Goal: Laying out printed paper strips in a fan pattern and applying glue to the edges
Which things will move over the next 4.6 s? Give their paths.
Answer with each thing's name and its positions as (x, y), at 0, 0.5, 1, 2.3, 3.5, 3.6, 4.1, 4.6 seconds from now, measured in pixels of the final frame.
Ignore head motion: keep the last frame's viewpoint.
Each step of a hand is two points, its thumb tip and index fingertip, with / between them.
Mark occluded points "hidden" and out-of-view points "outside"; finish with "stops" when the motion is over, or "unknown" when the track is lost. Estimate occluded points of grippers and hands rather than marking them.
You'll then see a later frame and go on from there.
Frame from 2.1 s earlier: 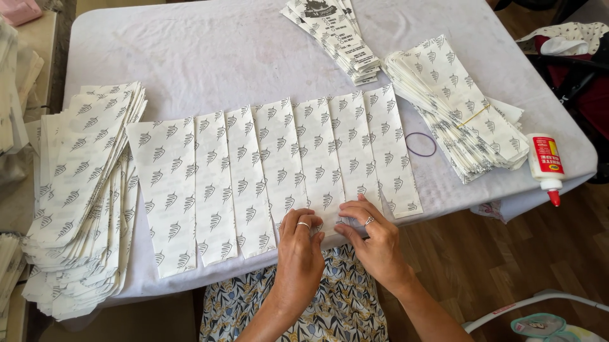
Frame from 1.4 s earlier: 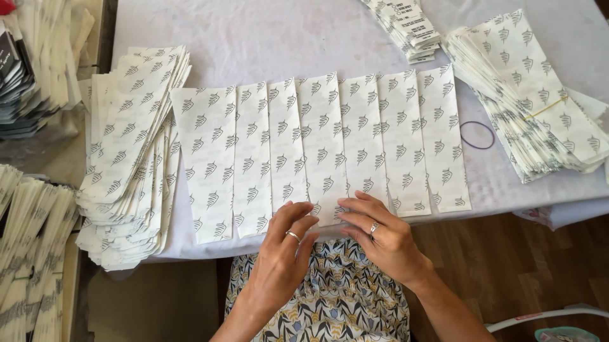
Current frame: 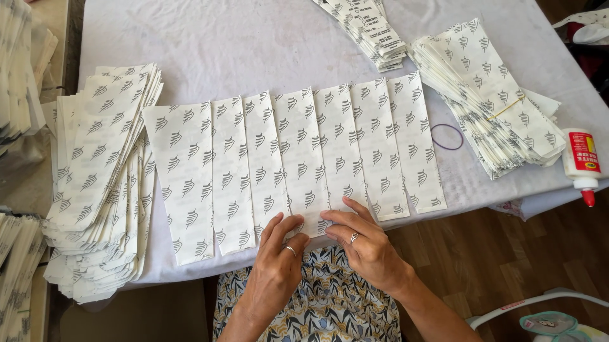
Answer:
left hand: (302, 241)/(304, 236) (305, 231)/(299, 233) (297, 235)/(300, 227) (264, 247)/(258, 233) (262, 244)/(262, 242) (263, 241)/(260, 241) (258, 238)/(256, 231) (268, 234)/(257, 226)
right hand: (329, 232)/(327, 230) (323, 226)/(328, 229) (327, 220)/(324, 220) (295, 242)/(291, 226) (288, 233)/(287, 235) (286, 231)/(287, 235) (276, 234)/(277, 222) (289, 227)/(279, 222)

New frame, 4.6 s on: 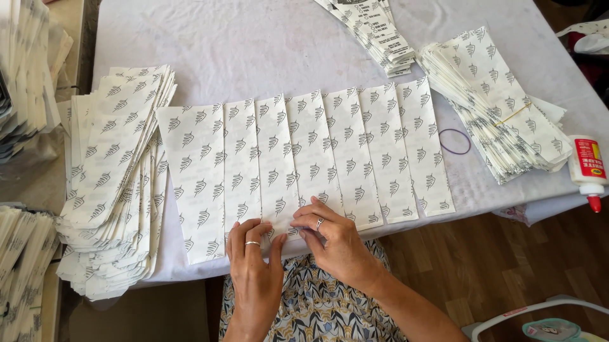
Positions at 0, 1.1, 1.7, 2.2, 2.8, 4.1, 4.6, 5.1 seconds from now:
left hand: (280, 235)/(269, 227) (231, 258)/(229, 243) (231, 258)/(232, 245) (233, 256)/(232, 252) (234, 247)/(223, 244) (226, 248)/(225, 241) (221, 249)/(226, 242) (183, 273)/(176, 261)
right hand: (301, 227)/(291, 223) (257, 252)/(252, 240) (257, 243)/(257, 241) (259, 242)/(260, 246) (240, 248)/(248, 233) (254, 244)/(248, 239) (259, 235)/(249, 239) (233, 248)/(229, 241)

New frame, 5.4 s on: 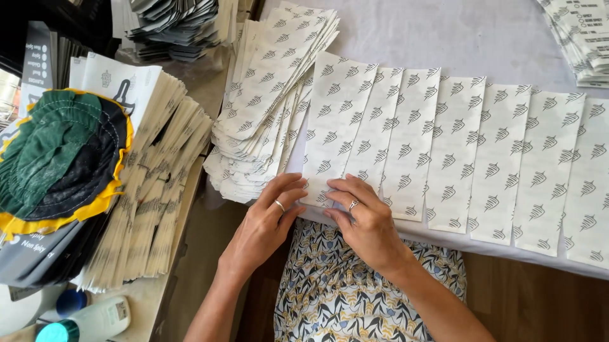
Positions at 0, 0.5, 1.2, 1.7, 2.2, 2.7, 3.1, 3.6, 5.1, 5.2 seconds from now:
left hand: (305, 204)/(306, 194) (303, 198)/(303, 200) (306, 193)/(301, 194) (297, 188)/(304, 180) (305, 192)/(300, 182) (304, 190)/(299, 181) (300, 192)/(296, 181) (334, 202)/(318, 183) (430, 243)/(433, 236) (432, 240)/(445, 233)
right hand: (322, 207)/(324, 195) (328, 203)/(331, 205) (325, 199)/(330, 196) (327, 196)/(328, 190) (312, 200)/(330, 190) (318, 199)/(330, 192) (323, 200)/(328, 191) (416, 207)/(427, 191) (478, 249)/(500, 245) (465, 244)/(483, 245)

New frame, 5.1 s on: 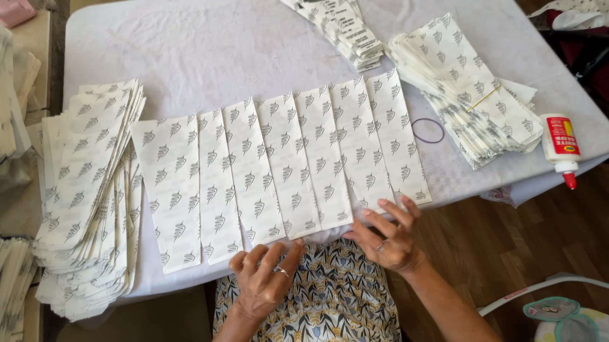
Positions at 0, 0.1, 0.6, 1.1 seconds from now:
white leaf-print paper strip: (290, 166) (282, 165) (277, 166) (278, 166)
right hand: (341, 233)/(352, 223) (332, 235)/(342, 229) (352, 230)/(354, 225) (410, 162)/(436, 149)

